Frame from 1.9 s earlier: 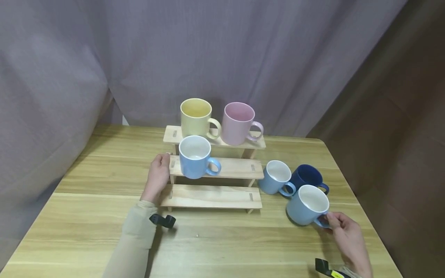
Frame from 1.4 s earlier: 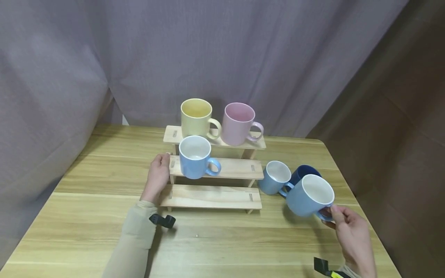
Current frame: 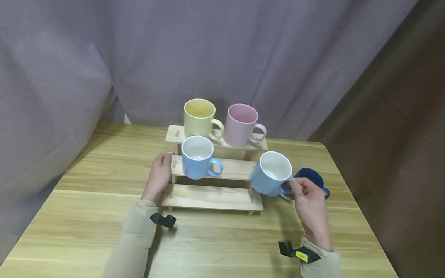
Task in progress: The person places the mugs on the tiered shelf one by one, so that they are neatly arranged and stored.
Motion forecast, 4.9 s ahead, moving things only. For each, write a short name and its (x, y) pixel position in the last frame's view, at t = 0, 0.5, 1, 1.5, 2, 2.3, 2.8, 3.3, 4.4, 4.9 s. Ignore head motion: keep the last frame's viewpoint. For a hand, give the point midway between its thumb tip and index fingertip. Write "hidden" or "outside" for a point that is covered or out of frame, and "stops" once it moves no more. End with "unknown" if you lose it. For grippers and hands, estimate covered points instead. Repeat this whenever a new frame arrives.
light blue mug: (271, 174) (248, 167) (244, 165) stops
right hand: (295, 181) (273, 172) (268, 168) (267, 166) (267, 165) (268, 165) (279, 168) (293, 176) (300, 180) (299, 182)

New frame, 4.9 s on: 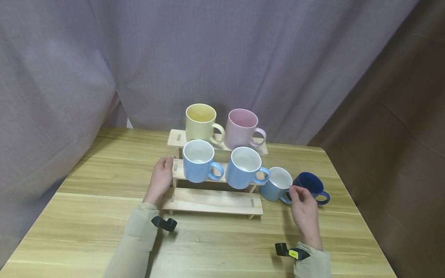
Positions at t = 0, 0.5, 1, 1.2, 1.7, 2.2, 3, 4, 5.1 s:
right hand: (299, 186) (298, 187) (299, 188) (299, 189) (299, 189) (299, 190) (300, 192) (298, 197) (293, 201)

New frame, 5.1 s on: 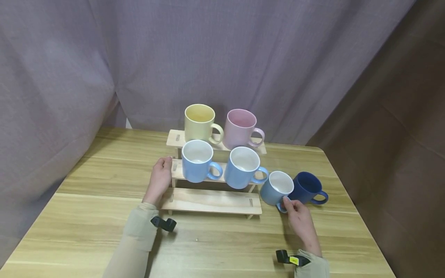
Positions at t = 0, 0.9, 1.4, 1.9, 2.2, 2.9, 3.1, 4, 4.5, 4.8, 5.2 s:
light blue mug: (277, 188) (279, 190) (284, 192) (285, 192) (277, 197) (231, 201) (217, 201) (196, 199) stops
right hand: (291, 200) (295, 202) (302, 204) (305, 207) (298, 211) (255, 212) (241, 210) (219, 207) stops

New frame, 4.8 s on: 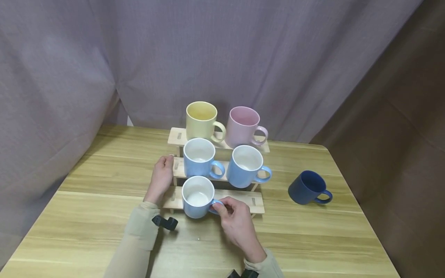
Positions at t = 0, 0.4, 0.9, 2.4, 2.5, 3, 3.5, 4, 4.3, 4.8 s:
right hand: (220, 205) (220, 204) (220, 200) (327, 192) (329, 191) (325, 187) stops

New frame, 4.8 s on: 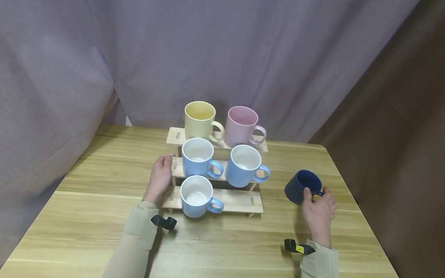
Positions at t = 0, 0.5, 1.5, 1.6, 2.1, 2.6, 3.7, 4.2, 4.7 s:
dark blue mug: (303, 187) (302, 187) (301, 188) (301, 188) (301, 188) (300, 190) (268, 200) (247, 201) (241, 202)
right hand: (325, 187) (323, 190) (323, 198) (322, 198) (320, 199) (322, 200) (294, 206) (272, 204) (266, 204)

